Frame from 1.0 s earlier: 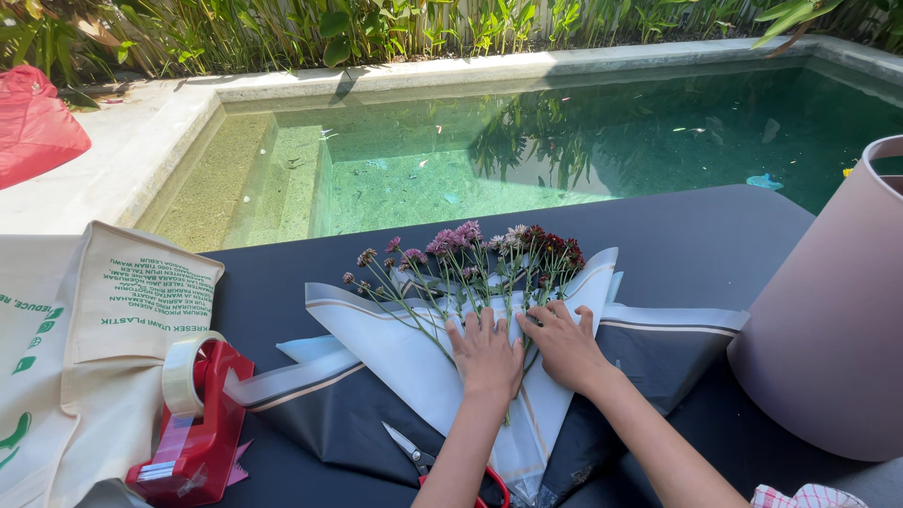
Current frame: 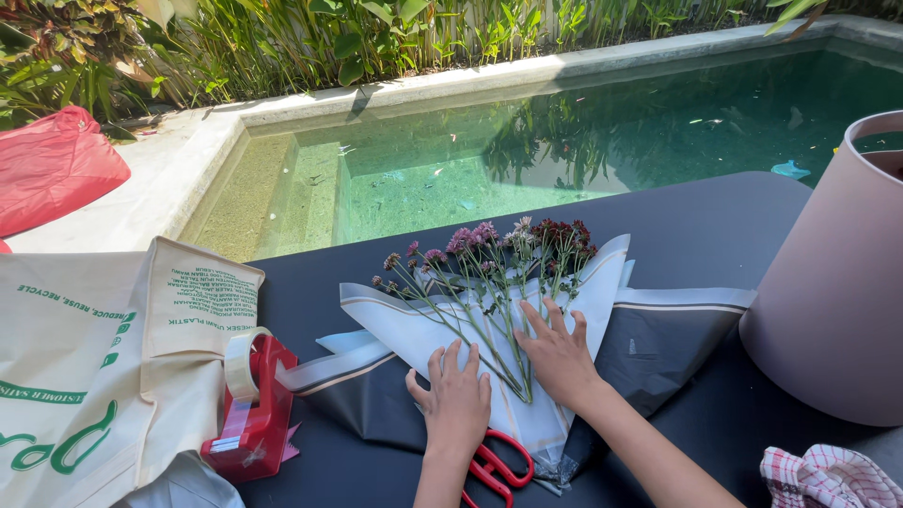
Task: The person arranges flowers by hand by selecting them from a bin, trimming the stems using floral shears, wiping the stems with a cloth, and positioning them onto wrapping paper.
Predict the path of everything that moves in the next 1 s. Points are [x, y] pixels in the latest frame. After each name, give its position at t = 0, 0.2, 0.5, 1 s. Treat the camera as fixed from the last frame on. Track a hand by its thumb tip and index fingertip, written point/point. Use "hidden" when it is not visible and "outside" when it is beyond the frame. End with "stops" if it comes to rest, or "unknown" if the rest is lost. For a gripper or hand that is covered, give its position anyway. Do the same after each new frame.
red-handled floral shears: [483, 460] [483, 460] [483, 460] [457, 449]
left hand: [484, 376]/[474, 347] [483, 378]/[476, 347] [468, 366]/[472, 343] [399, 364]/[412, 345]
right hand: [553, 350]/[517, 332] [554, 353]/[516, 331] [524, 368]/[509, 356] [462, 507]/[478, 455]

